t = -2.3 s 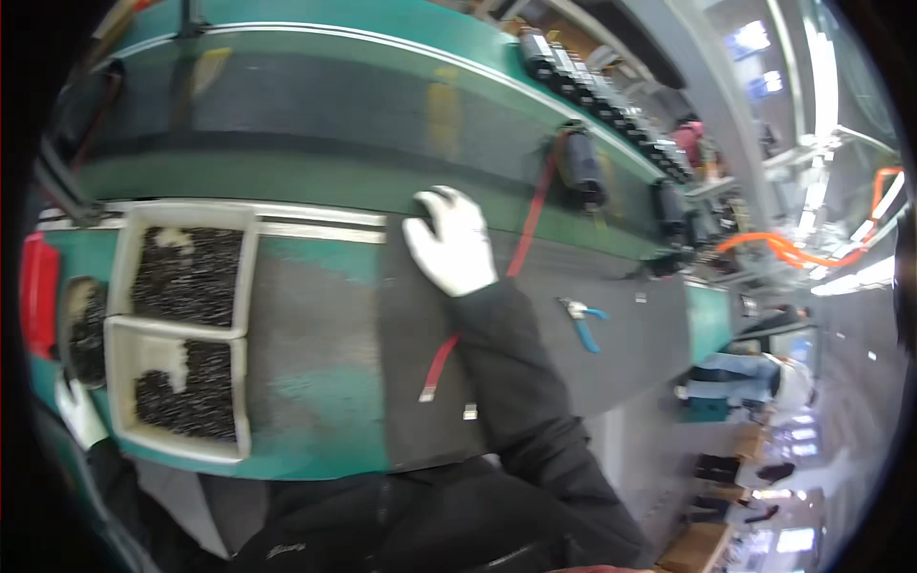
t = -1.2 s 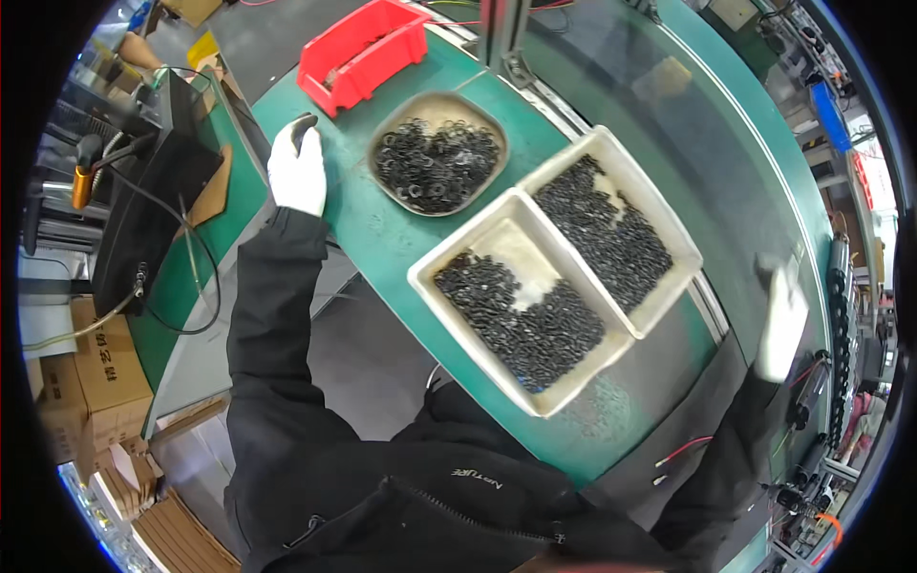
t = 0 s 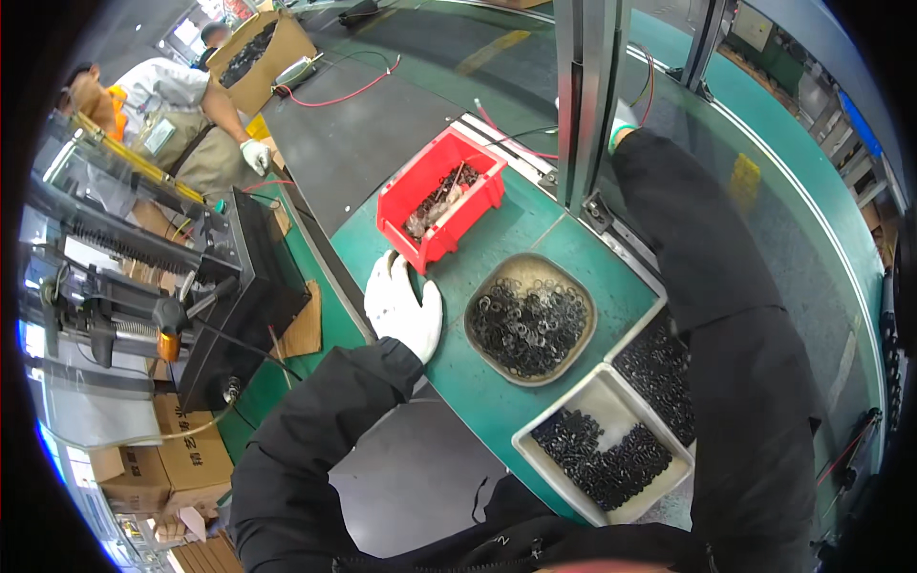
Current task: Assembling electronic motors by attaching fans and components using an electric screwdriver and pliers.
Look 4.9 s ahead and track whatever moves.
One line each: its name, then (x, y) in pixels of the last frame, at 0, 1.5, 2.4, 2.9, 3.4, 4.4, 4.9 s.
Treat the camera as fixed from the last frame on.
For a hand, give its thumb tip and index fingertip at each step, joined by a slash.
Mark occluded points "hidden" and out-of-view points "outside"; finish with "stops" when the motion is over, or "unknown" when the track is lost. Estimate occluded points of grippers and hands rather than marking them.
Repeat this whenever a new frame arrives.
grey motor with black fan and red, yellow and black wires: (619, 79) (810, 433) (772, 478) (759, 484) stops
left hand: (435, 284)/(408, 251) (571, 515)/(583, 474) outside (664, 315)/(670, 289) (700, 377)/(709, 364) (730, 565)/(732, 560) outside
right hand: (575, 106)/(583, 108) (798, 513)/(799, 513) (712, 539)/(712, 543) unknown

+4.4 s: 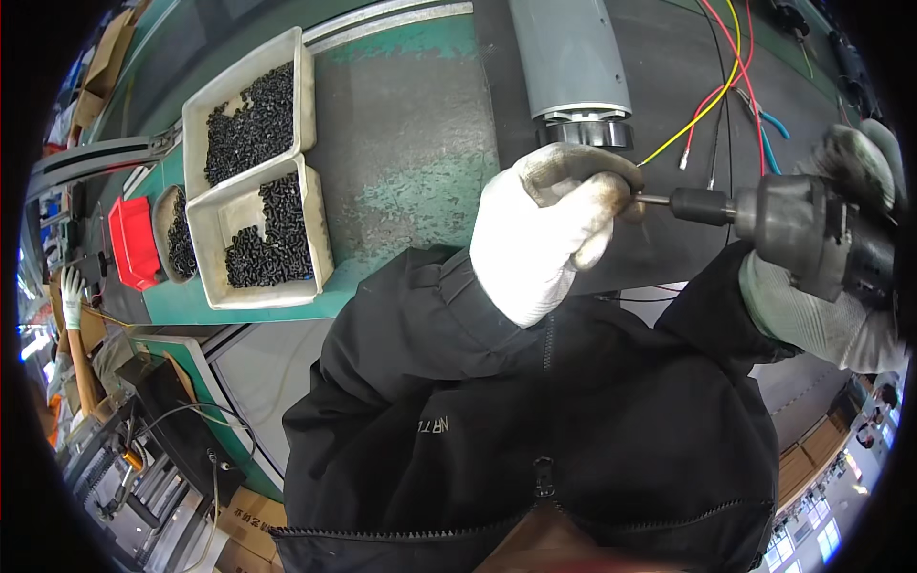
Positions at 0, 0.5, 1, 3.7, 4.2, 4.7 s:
grey motor with black fan and red, yellow and black wires: (570, 54) (570, 54) (570, 74) (582, 48) stops
black power screwdriver with orange hose: (817, 236) (797, 211) (780, 190) hidden hidden (736, 183)
left hand: (612, 179)/(625, 168) (634, 216)/(640, 255) (561, 150)/(601, 166) (515, 182)/(544, 156) (569, 190)/(602, 190) (611, 186)/(625, 206)

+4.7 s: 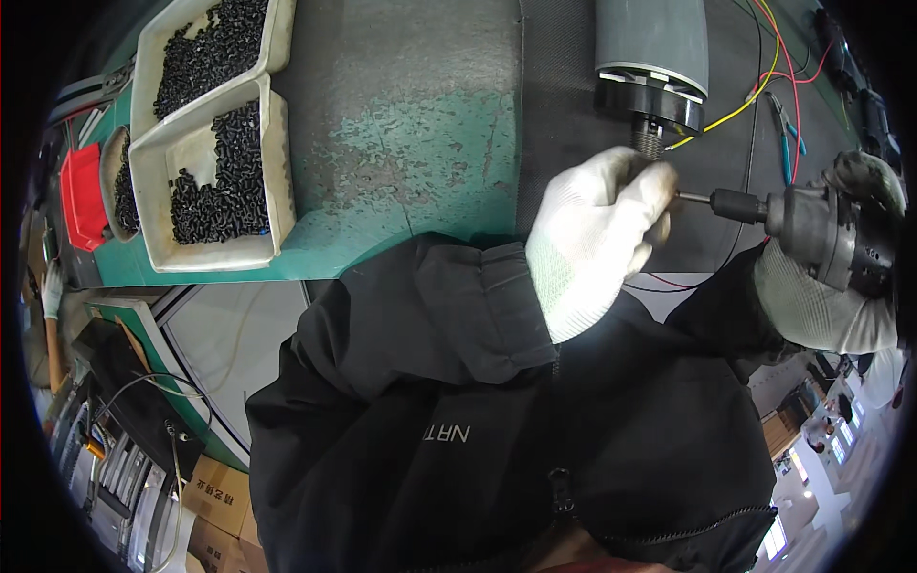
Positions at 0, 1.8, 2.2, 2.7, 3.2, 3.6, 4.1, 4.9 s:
black power screwdriver with orange hose: (831, 236) hidden (854, 213) (846, 201) (869, 203) stops
blue-handled pliers: (787, 132) (787, 132) (787, 132) (787, 132) (787, 132) (787, 132) (810, 146) (802, 156)
left hand: (667, 173)/(667, 196) (595, 134)/(560, 83) (525, 91)/(550, 67) (529, 80)/(543, 66) (157, 162)/(150, 144) (199, 173)/(197, 163) (166, 160)/(162, 146) (150, 147)/(139, 148)

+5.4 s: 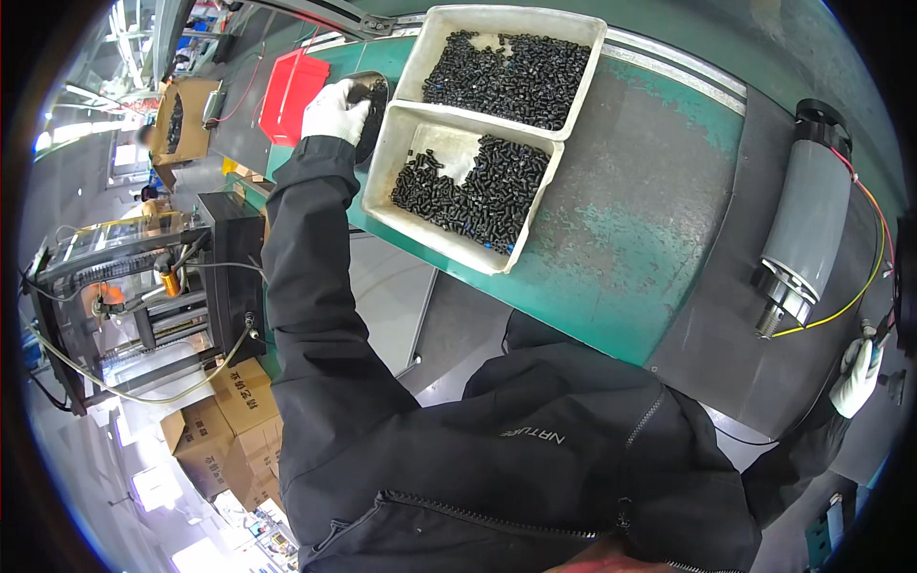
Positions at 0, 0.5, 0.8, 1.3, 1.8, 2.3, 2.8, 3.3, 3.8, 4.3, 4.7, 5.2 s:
grey motor with black fan and red, yellow and black wires: (805, 215) (805, 215) (805, 215) (805, 215) (805, 215) (805, 215) (796, 216) (788, 201) (872, 341) (838, 450) (849, 432) (863, 424)
blue-handled pliers: (874, 344) (873, 339) (873, 344) (866, 380) (838, 337) (837, 300) (879, 216) (877, 212) (827, 520) hidden hidden hidden
left hand: (367, 106)/(356, 95) (337, 94)/(336, 94) (327, 97)/(328, 95) (379, 118)/(401, 110) (799, 265)/(811, 245) (804, 245)/(813, 225) (773, 325)/(768, 322) (837, 123)/(787, 95) unknown
right hand: (867, 341)/(866, 324) (865, 338)/(865, 319) (864, 342)/(866, 323) (859, 374)/(883, 346) (841, 358)/(869, 292) (837, 318)/(859, 260) (884, 218)/(871, 188) (876, 240)/(859, 187) (827, 508)/(847, 470) unknown

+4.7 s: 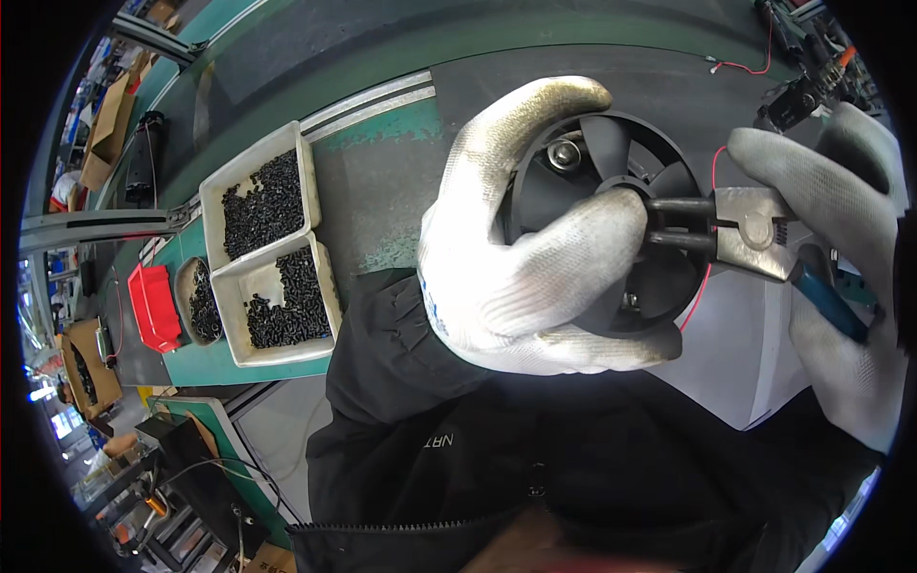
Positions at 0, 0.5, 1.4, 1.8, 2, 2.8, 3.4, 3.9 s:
grey motor with black fan and red, yellow and black wires: (613, 222) (613, 205) (576, 302) (580, 51) outside outside stops
blue-handled pliers: (759, 236) (758, 232) (645, 98) stops
left hand: (634, 346)/(632, 204) (621, 314)/(625, 213) (608, 390)/(587, 146) (570, 249)/(533, 170) (572, 288)/(573, 243) (547, 301)/(551, 280) (576, 295)/(582, 275) (539, 302)/(544, 282)
right hand: (778, 253)/(741, 172) (767, 264)/(734, 186) (616, 244)/(622, 144) (590, 42)/(573, 45) outside (507, 290)/(520, 265) (520, 308)/(537, 287) (527, 310)/(544, 291)

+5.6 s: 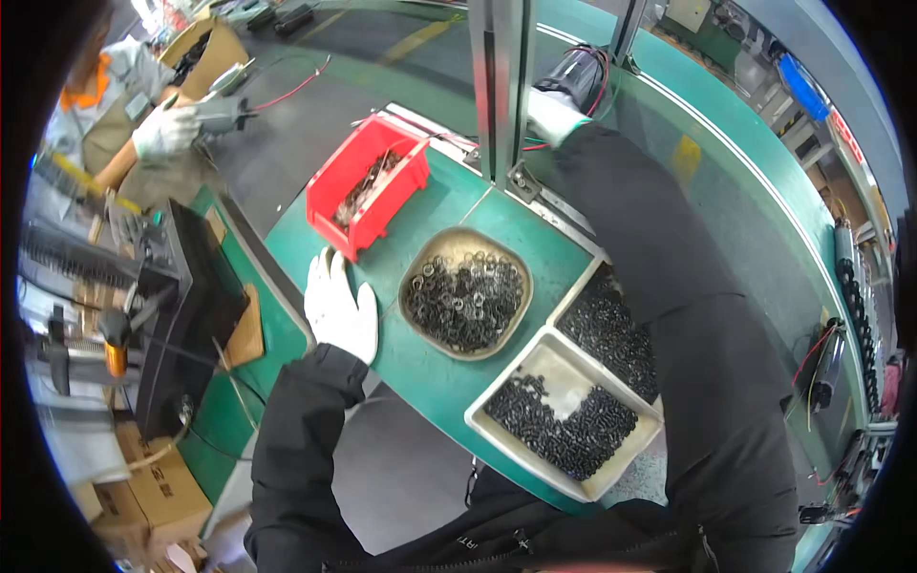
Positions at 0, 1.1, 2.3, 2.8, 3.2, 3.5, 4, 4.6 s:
grey motor with black fan and red, green and yellow wires: (572, 80) (799, 409) (751, 445) stops
black power screwdriver with orange hose: (820, 514) (820, 514) (820, 514) (815, 497) (812, 509) (768, 568) (765, 559) (783, 554)
left hand: (361, 291)/(335, 253) (749, 439)/(765, 398) (612, 275)/(602, 252) (596, 253)/(595, 236) (597, 244)/(605, 222) (594, 253)/(597, 235) (597, 252)/(604, 228) (712, 532)/(732, 496)
right hand: (510, 95)/(516, 106) (804, 462)/(799, 476) (726, 528)/(728, 501) (835, 482)/(847, 485) (808, 502)/(825, 484) outside/(798, 543) (763, 564)/(792, 536) (799, 560)/(805, 549)

